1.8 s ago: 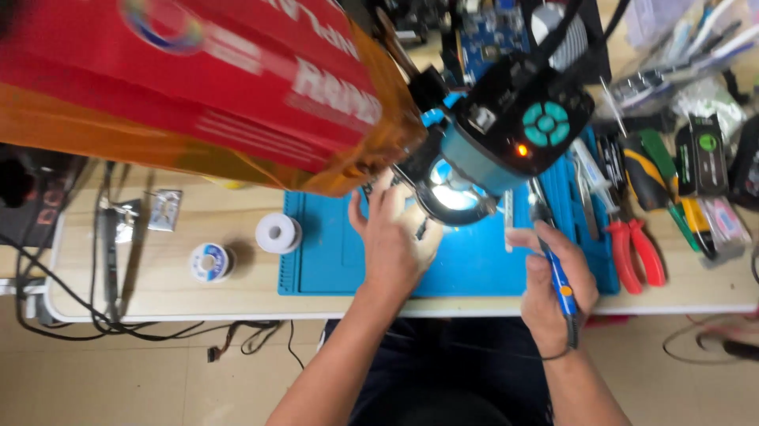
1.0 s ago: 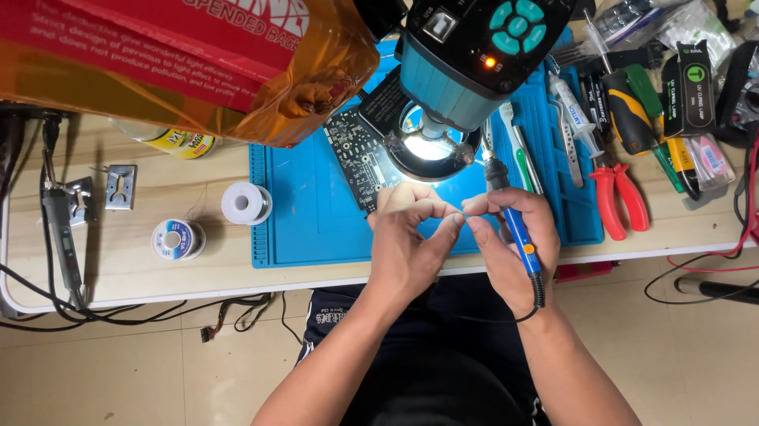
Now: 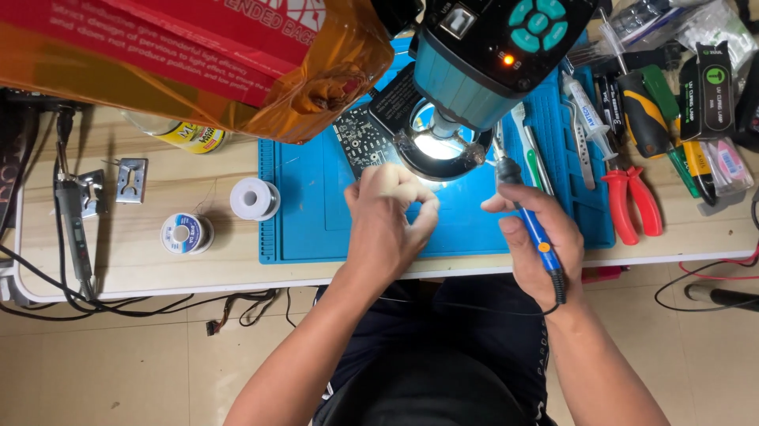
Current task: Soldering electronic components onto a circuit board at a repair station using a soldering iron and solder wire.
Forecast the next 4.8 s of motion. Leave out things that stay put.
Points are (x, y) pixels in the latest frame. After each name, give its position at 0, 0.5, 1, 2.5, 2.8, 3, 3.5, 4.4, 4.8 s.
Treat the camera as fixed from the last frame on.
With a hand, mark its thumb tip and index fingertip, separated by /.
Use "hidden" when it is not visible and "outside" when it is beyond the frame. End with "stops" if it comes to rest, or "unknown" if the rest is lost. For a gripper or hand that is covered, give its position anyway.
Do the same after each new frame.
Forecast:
blue soldering iron: (531, 225) (531, 226) (537, 220) (528, 219) (527, 219) (526, 219) (527, 220) (536, 251) (536, 254)
left hand: (429, 209)/(427, 215) (404, 157)/(405, 160) (412, 154)/(407, 145) (426, 158)/(406, 131) (427, 160)/(403, 126) (425, 159)/(407, 129) (426, 157)/(406, 132) (472, 219)/(470, 226) (484, 229)/(487, 226)
right hand: (504, 219)/(499, 191) (518, 220)/(513, 186) (507, 206)/(507, 186) (500, 211)/(498, 189) (499, 211)/(496, 190) (499, 211)/(495, 192) (499, 211)/(496, 191) (503, 232)/(518, 220) (501, 228)/(520, 220)

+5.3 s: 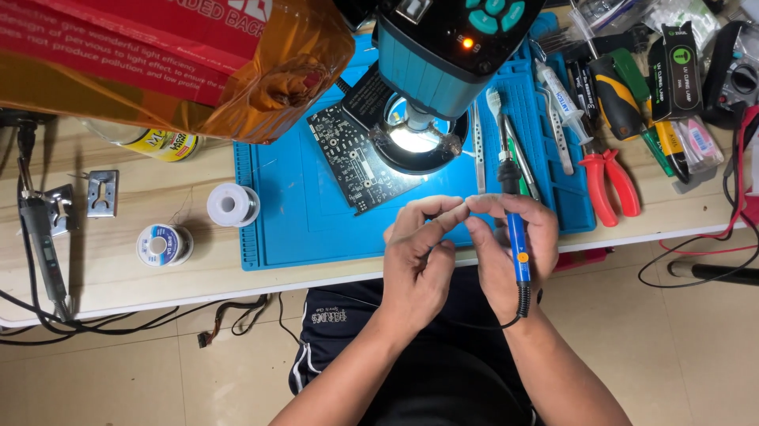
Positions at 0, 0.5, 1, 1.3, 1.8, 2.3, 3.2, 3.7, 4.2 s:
blue soldering iron: (516, 231) (514, 223) (508, 224) (504, 221) (492, 213) (486, 213) (496, 209) (496, 211) (489, 214)
short piece of thin solder wire: (463, 211) (461, 212) (458, 212) (454, 211) (447, 209) (445, 211) (451, 206) (446, 208) (445, 211)
left hand: (444, 244)/(468, 205) (460, 222)/(457, 206) (457, 216)/(453, 216) (447, 213)/(444, 224) (441, 213)/(438, 225) (442, 216)/(437, 225) (447, 210)/(447, 210) (441, 214)/(438, 213) (442, 213)/(439, 224)
right hand: (472, 212)/(505, 193) (475, 209)/(504, 193) (467, 209)/(496, 196) (463, 207)/(489, 193) (453, 208)/(474, 189) (450, 209)/(463, 194) (456, 207)/(479, 186) (455, 206)/(480, 189) (449, 209)/(470, 192)

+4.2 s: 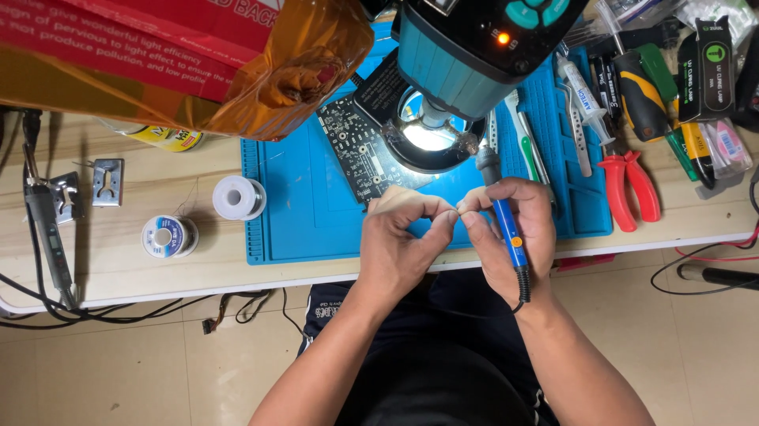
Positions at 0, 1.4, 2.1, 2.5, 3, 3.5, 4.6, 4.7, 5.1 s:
blue soldering iron: (504, 217) (503, 208) (540, 218) (530, 215) (524, 213) (520, 214) stops
left hand: (455, 214)/(451, 225) (443, 210)/(437, 224) (394, 148)/(398, 148) (406, 145)/(394, 135) (413, 146)/(401, 124) (416, 144)/(398, 124) (414, 149)/(395, 139) (415, 150)/(394, 138) (412, 152)/(391, 151)
right hand: (462, 210)/(485, 194) (467, 207)/(485, 187) (522, 207)/(512, 178) (502, 208)/(497, 179) (498, 203)/(490, 180) (495, 205)/(485, 179) stops

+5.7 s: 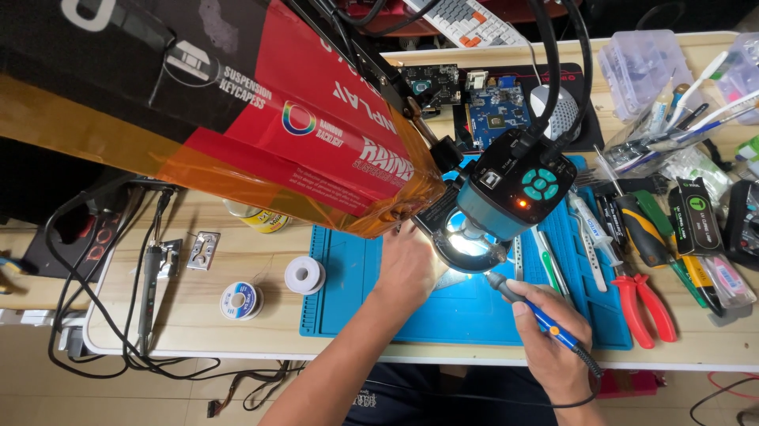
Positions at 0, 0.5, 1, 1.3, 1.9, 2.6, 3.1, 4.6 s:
left hand: (439, 252)/(431, 246) (436, 253)/(431, 248) (438, 254)/(429, 250) (437, 257)/(430, 248) (447, 250)/(437, 237) (452, 242)/(441, 232) stops

